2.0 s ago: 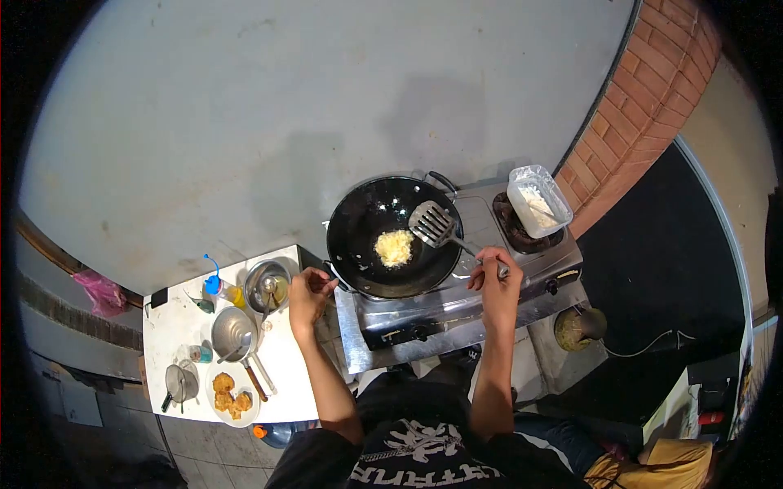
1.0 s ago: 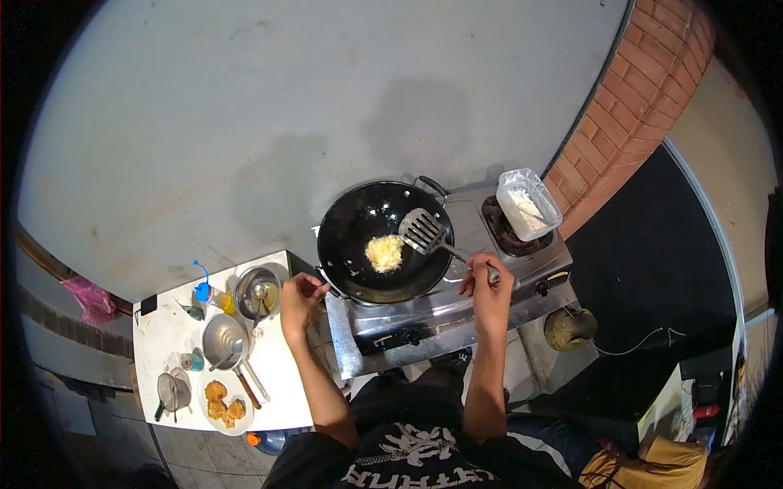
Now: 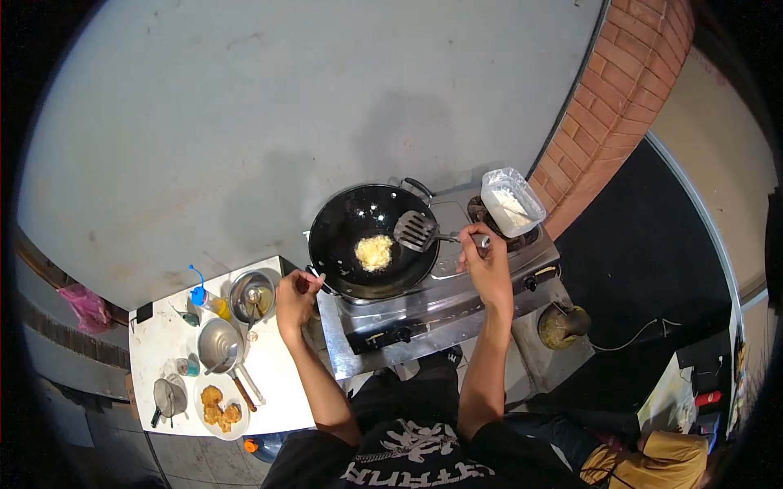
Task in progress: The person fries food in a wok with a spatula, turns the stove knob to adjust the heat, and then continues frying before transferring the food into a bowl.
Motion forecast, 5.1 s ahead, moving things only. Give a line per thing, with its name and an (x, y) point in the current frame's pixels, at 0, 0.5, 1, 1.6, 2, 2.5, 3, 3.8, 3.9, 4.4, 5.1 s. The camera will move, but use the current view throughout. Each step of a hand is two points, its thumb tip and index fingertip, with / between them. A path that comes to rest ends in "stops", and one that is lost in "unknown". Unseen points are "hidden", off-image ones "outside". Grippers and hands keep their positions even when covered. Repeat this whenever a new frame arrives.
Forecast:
slotted metal spatula: (433, 235) (427, 237) (429, 237) (426, 240) (415, 231) (408, 241) (410, 241) (406, 240) (405, 238) (395, 242) (393, 245)
left hand: (323, 277)/(312, 285) (326, 280)/(314, 283) (322, 282)/(311, 283) (328, 270)/(316, 277) (319, 276)/(306, 276) (319, 282)/(308, 286) (316, 283)/(306, 285) (317, 283)/(307, 285) (317, 283)/(306, 285) (311, 281)/(301, 285) (307, 279)/(298, 284)
right hand: (462, 232)/(461, 237) (459, 241)/(453, 241) (448, 242)/(446, 241) (443, 242)/(442, 240) (418, 208)/(428, 213) (400, 209)/(415, 215) (407, 210)/(420, 218) (409, 214)/(418, 221) (409, 212)/(418, 221) (410, 226)/(410, 236) (409, 236)/(407, 243)

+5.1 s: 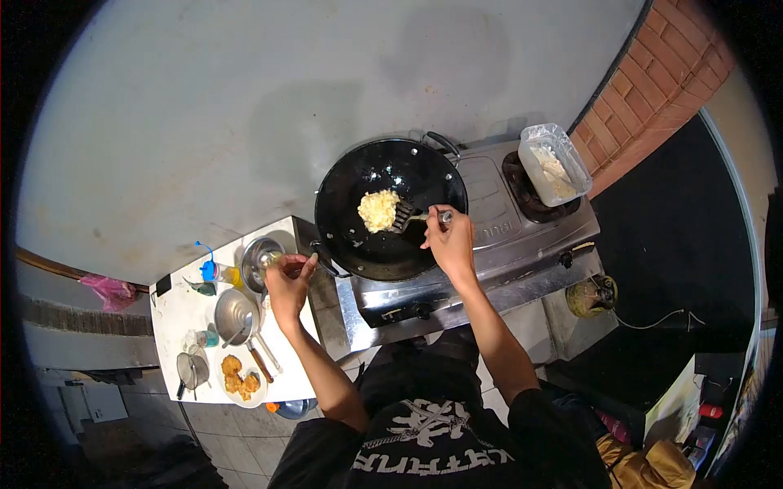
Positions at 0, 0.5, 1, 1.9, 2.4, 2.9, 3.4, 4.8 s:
yellow batter fritter: (378, 210) (382, 217) (380, 210) (392, 220) stops
left hand: (313, 258)/(303, 263) (313, 258)/(306, 264) (297, 261)/(292, 268) (285, 271)/(282, 277) (297, 262)/(291, 267) (309, 261)/(303, 263) (321, 256)/(314, 258) (325, 254)/(319, 262)
right hand: (430, 209)/(428, 214) (437, 217)/(434, 221) (411, 190)/(417, 196) (429, 196)/(426, 211) (426, 208)/(425, 216) (429, 205)/(430, 214) (435, 212)/(434, 221) (432, 217)/(434, 224)

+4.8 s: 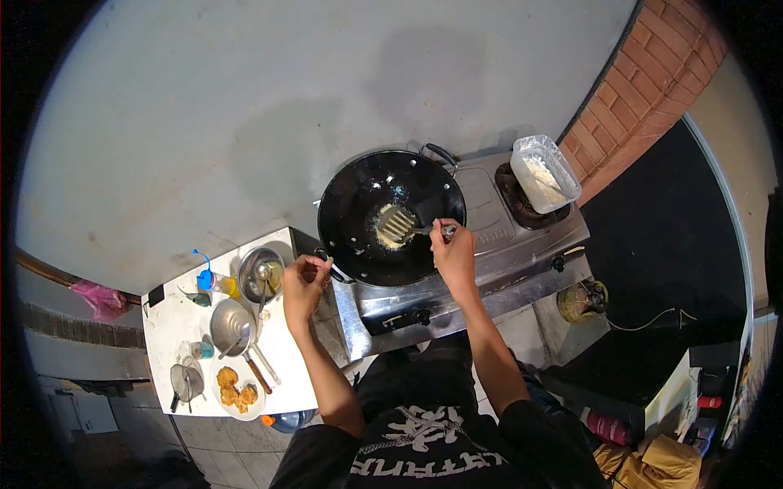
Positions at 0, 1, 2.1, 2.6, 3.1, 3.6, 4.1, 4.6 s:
slotted metal spatula: (412, 229) (411, 231) (417, 188) (424, 225) (417, 230) stops
left hand: (329, 260)/(324, 268) (330, 266)/(324, 274) (330, 287)/(326, 290) (341, 271)/(335, 272) (342, 265)/(338, 267) (345, 271)/(341, 273) stops
right hand: (434, 223)/(435, 231) (430, 228)/(432, 232) (445, 188)/(440, 185) (449, 213)/(445, 224) (432, 231)/(437, 226) (424, 225)/(433, 232) (426, 219)/(435, 224) (431, 213)/(435, 225)

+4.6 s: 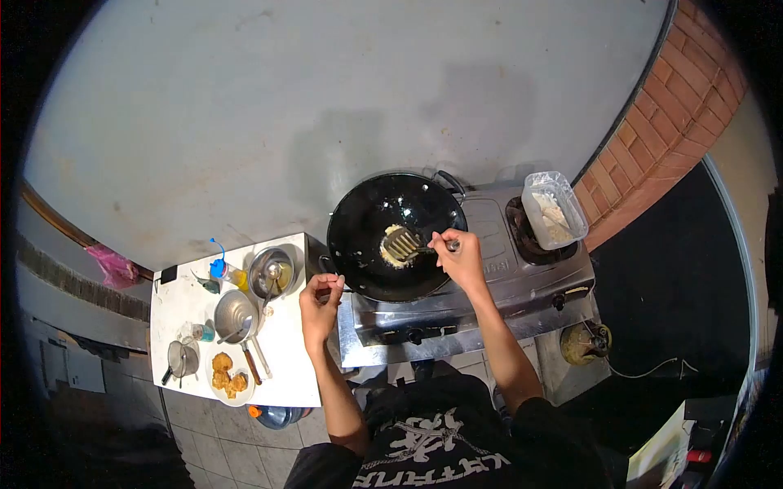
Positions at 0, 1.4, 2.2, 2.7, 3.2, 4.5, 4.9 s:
slotted metal spatula: (417, 247) (433, 237) (420, 242) (429, 241) (431, 237) (427, 237) (444, 227)
left hand: (343, 279)/(338, 282) (336, 277)/(321, 275) (333, 273)/(316, 271) (332, 275)/(316, 270) (327, 277)/(317, 278) (336, 289)/(324, 282) (341, 290)/(327, 280)
right hand: (432, 237)/(435, 249) (454, 225)/(458, 221) (463, 235)/(455, 238) (462, 230)/(454, 234) (447, 216)/(445, 225) (452, 216)/(451, 219) (462, 218)/(463, 219)

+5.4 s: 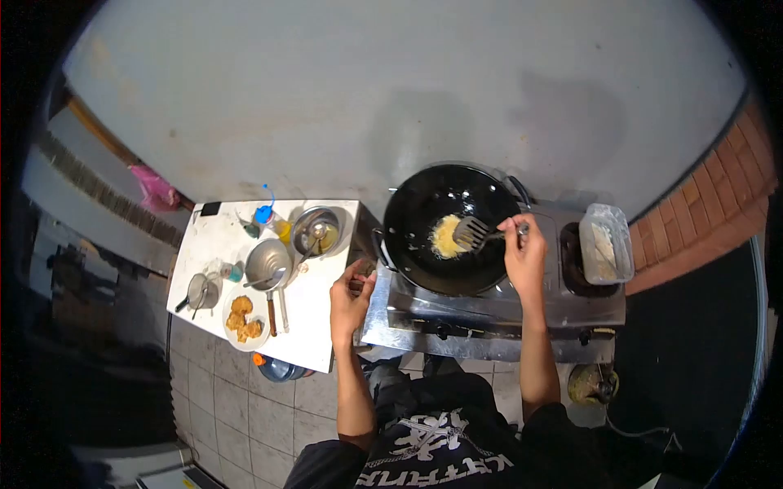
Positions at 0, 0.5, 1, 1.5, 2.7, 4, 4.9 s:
slotted metal spatula: (485, 235) (451, 231) (450, 236) (470, 248) (455, 244) (483, 228) (472, 231)
left hand: (376, 276)/(363, 261) (328, 321)/(313, 309) (327, 317)/(313, 305) (368, 272)/(358, 259) (385, 255)/(381, 248) (383, 257)/(371, 253) (382, 252)/(371, 256)
right hand: (509, 221)/(510, 225) (474, 206)/(475, 211) (470, 218)/(470, 222) (510, 243)/(505, 246) (479, 239)/(477, 251) (500, 208)/(503, 212) (495, 227)/(496, 227)

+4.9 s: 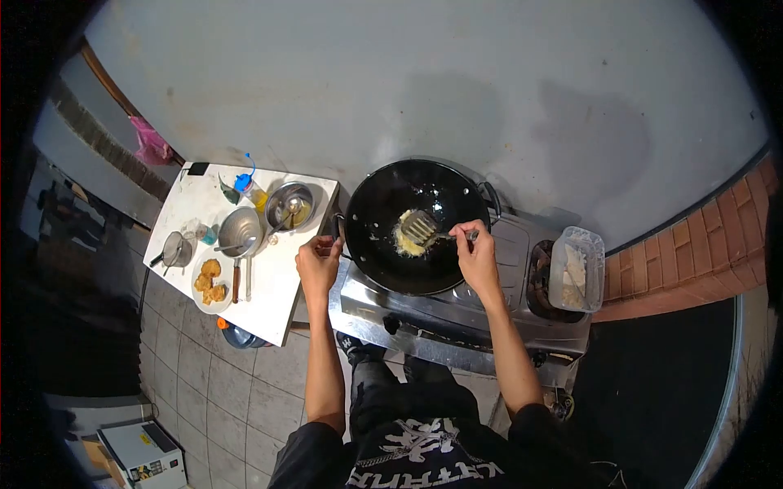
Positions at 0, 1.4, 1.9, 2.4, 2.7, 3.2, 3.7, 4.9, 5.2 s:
slotted metal spatula: (433, 232) (421, 240) (409, 236) (412, 240) (413, 242) (409, 240) (412, 238) (439, 231) (442, 241)
right hand: (457, 232)/(459, 232) (445, 247)/(448, 248) (432, 239)/(434, 240) (434, 242)/(437, 248) (433, 246)/(437, 252) (432, 241)/(434, 243) (443, 236)/(445, 241) (458, 223)/(462, 226) (465, 245)/(464, 246)

